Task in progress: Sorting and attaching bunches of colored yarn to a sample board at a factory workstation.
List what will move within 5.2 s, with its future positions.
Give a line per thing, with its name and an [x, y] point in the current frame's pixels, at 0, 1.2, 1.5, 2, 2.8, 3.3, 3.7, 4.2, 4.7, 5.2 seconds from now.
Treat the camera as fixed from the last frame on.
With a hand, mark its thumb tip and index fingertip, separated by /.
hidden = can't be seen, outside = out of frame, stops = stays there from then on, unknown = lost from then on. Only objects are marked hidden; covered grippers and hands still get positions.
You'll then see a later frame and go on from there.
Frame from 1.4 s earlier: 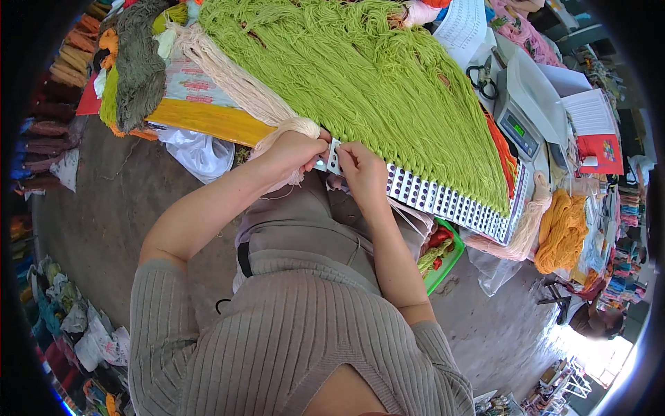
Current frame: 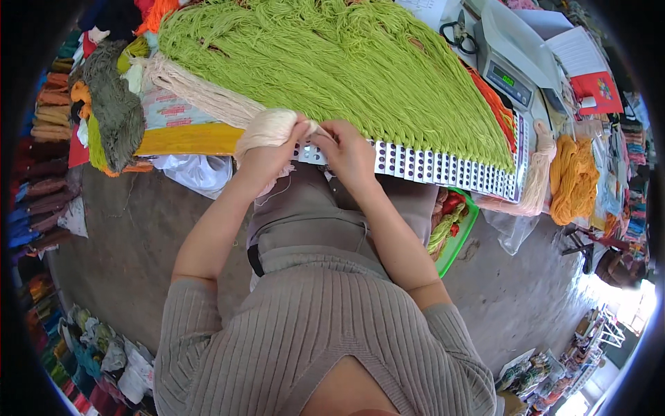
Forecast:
pale pink yarn skein: [267, 129] [226, 131] [260, 140] [198, 95] [228, 156] [274, 167] [269, 166] [224, 168] [166, 180] [284, 162]
thin bunch of pale pink yarn strands: [315, 130] [289, 121] [300, 128] [266, 98] [244, 102] hidden hidden hidden hidden hidden
thin bunch of pale pink yarn strands: hidden hidden hidden hidden hidden hidden [307, 144] [394, 193] [492, 236] [412, 189]
left hand: [312, 127]/[311, 128] [267, 119]/[264, 108] [296, 140]/[299, 126] [217, 74]/[208, 79] [206, 120]/[248, 111] [265, 128]/[327, 103] [257, 122]/[319, 100] [153, 138]/[154, 153] [117, 146]/[134, 117] [316, 131]/[326, 140]
right hand: [324, 136]/[328, 129] [315, 144]/[329, 129] [315, 144]/[329, 130] [319, 144]/[330, 133] [323, 142]/[330, 134] [311, 157]/[305, 152] [318, 155]/[313, 163] [529, 214]/[521, 210] [514, 221]/[512, 213] [343, 137]/[344, 137]

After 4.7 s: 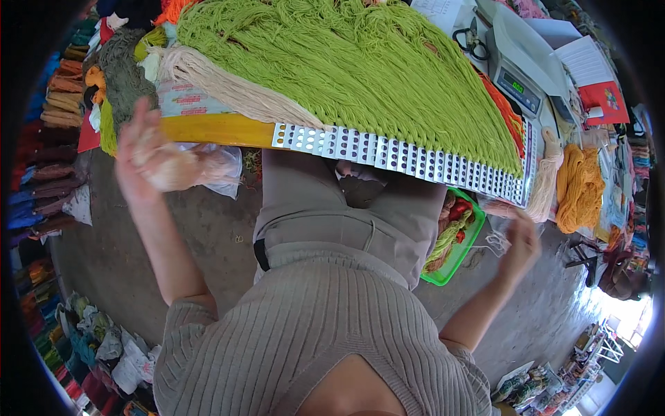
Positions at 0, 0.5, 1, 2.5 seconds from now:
pale pink yarn skein: [177, 166] [296, 155] [293, 130] [284, 125]
thin bunch of pale pink yarn strands: [499, 237] [421, 188] [420, 188] [339, 127]
left hand: [130, 129]/[149, 101] [329, 125]/[338, 136] [339, 136]/[340, 135] [326, 119]/[327, 126]
right hand: [520, 223]/[519, 214] [355, 135]/[356, 135] [352, 137]/[356, 134] [339, 136]/[345, 128]

